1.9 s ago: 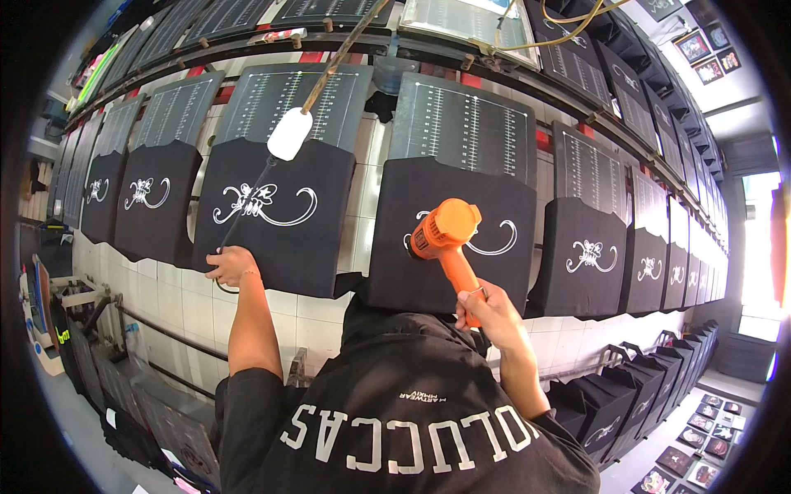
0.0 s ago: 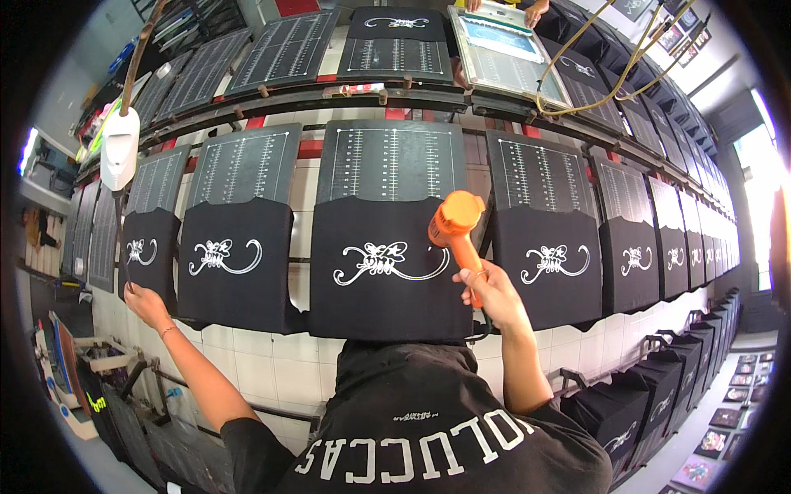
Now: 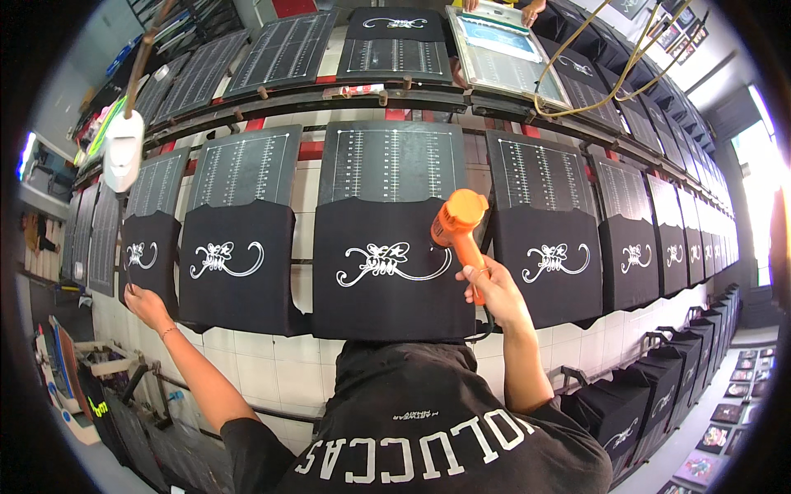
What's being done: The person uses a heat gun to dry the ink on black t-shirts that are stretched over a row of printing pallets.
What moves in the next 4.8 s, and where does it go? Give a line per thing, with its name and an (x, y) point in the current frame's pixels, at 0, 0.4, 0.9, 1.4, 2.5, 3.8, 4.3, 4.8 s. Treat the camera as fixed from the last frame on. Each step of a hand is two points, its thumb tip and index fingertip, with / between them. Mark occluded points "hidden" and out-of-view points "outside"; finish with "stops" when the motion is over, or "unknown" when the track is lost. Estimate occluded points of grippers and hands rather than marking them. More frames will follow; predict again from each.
orange heat gun: (461, 226) (449, 232) (461, 229) (470, 247) (450, 267) (395, 251) (383, 236) (378, 231)
power cord with white socket: (122, 152) (164, 190) (165, 218) (223, 212) (244, 203) hidden (280, 191) (278, 186)
left hand: (131, 286)/(127, 285) (154, 281)/(151, 282) (165, 296)/(164, 298) (185, 304)/(185, 307) (201, 306)/(194, 312) unknown
right hand: (466, 269)/(462, 266) (452, 271)/(449, 266) (459, 268)/(458, 262) (467, 286)/(465, 280) (450, 310)/(448, 303) (402, 297)/(402, 287) (391, 280)/(393, 270) (388, 273)/(389, 263)

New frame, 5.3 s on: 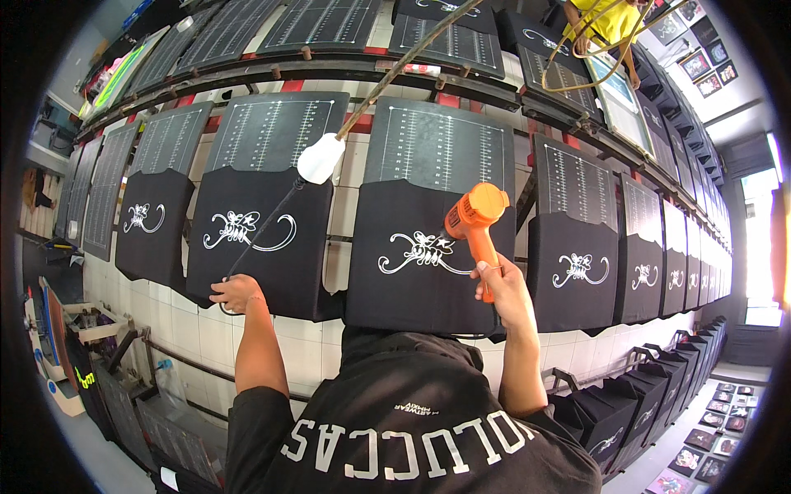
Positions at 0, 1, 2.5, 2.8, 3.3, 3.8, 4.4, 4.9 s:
orange heat gun: (477, 221) (474, 244) (473, 252) (452, 252) (427, 245) (412, 261) (397, 249) (402, 263)
power cord with white socket: (320, 158) (339, 164) (373, 168) (372, 166) (373, 164) (378, 159) (386, 156) (308, 180)
left hand: (225, 280)/(213, 288) (231, 277)/(215, 283) (236, 280)/(220, 281) (236, 280)/(220, 280) (235, 280)/(219, 280) (236, 280)/(220, 280) (236, 280)/(222, 279) (180, 292)/(174, 288)
right hand: (479, 263)/(474, 257) (473, 287)/(469, 279) (465, 293)/(463, 286) (449, 298)/(446, 288) (431, 292)/(428, 281) (420, 311)/(418, 297) (403, 299)/(404, 285) (407, 313)/(408, 296)

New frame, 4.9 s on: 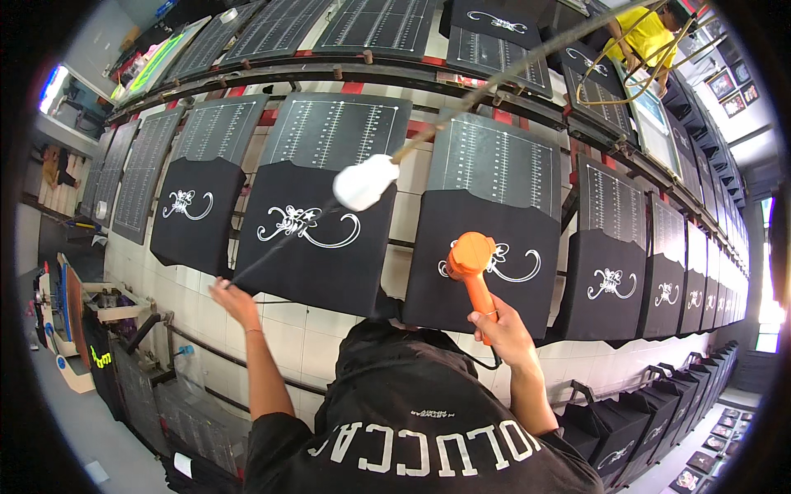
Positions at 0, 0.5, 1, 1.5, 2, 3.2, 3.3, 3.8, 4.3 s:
orange heat gun: (471, 267) (371, 212) (334, 193) (338, 196) (352, 203) (317, 230) (313, 228) (290, 214) (297, 205)
power cord with white socket: (366, 182) (236, 128) (150, 100) (170, 143) (190, 157) (207, 138) (212, 138) (251, 122) (273, 128)
left hand: (226, 282)/(219, 278) (68, 225)/(66, 228) (112, 217)/(112, 219) (150, 229)/(150, 232) (153, 239)/(153, 242) (154, 235)/(153, 236) stops
right hand: (475, 313)/(473, 298) (361, 264)/(368, 264) (323, 235)/(334, 244) (323, 239)/(332, 248) (335, 246)/(343, 254) (301, 275)/(311, 281) (297, 273)/(308, 279) (278, 259)/(288, 266) (283, 247)/(292, 255)

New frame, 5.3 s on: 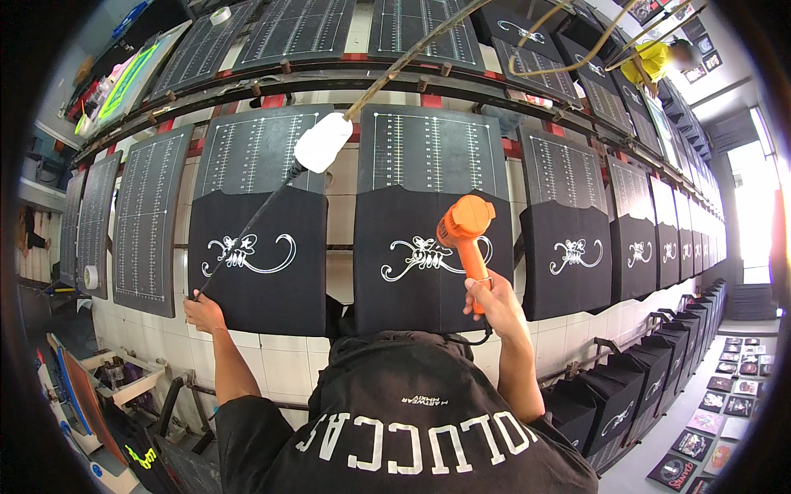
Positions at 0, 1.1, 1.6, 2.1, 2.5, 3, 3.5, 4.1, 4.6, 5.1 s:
orange heat gun: (466, 231) (473, 237) (471, 252) (461, 243) (451, 258) (437, 239) (412, 233) (437, 246) (447, 251) (446, 253)
power cord with white socket: (323, 142) (327, 140) (339, 137) (346, 133) (348, 133) (350, 134) (355, 135) (352, 134) stops
right hand: (471, 279)/(468, 282) (474, 285)/(470, 289) (472, 300)/(469, 303) (462, 291)/(459, 294) (456, 308)/(453, 310) (444, 289)/(442, 291) (423, 284)/(424, 285) (448, 294)/(445, 296) (451, 302)/(449, 303) (457, 302)/(453, 305)

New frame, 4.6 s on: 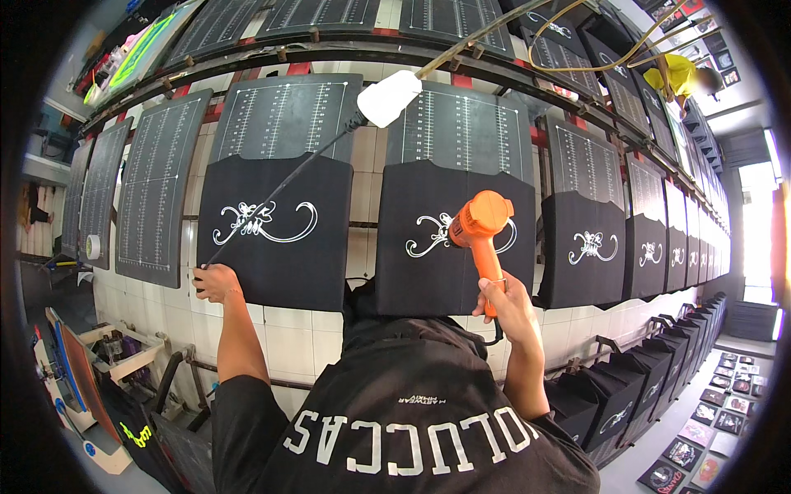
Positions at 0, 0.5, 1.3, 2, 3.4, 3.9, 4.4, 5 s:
orange heat gun: (481, 228) (481, 231) (440, 242) (437, 235) (289, 179) (299, 190) (298, 214) (266, 227)
power cord with white socket: (389, 99) (387, 98) (395, 102) (402, 104) (445, 54) (417, 44) stops
right hand: (483, 280)/(479, 282) (490, 280)/(483, 284) (454, 296)/(453, 299) (443, 291)/(440, 293) (278, 230)/(288, 240) (287, 239)/(296, 249) (286, 263)/(295, 268) (259, 280)/(269, 287)

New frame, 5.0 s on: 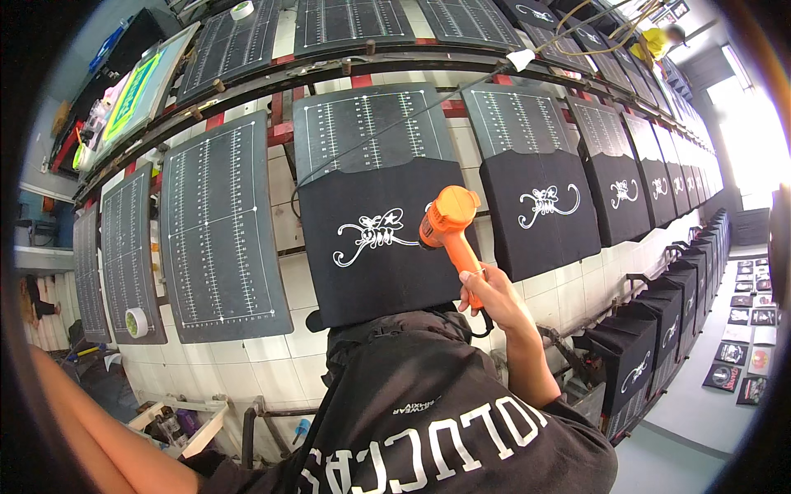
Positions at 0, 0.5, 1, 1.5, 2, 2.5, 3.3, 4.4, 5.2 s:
orange heat gun: (449, 224) (421, 221) (405, 219) (392, 219) (380, 203) (377, 199) (410, 189) (378, 211) (336, 213)
left hand: outside outside (375, 306)/(378, 309) (385, 300)/(386, 302) (327, 271)/(329, 266) (325, 265)/(325, 258) (332, 248)/(317, 230) (332, 283)/(309, 265) (332, 289)/(310, 271)
right hand: (464, 272)/(460, 279) (440, 271)/(438, 277) (426, 266)/(426, 271) (418, 266)/(419, 269) (401, 249)/(403, 254) (401, 242)/(404, 248) (425, 234)/(428, 244) (407, 251)/(408, 256) (365, 252)/(372, 256)

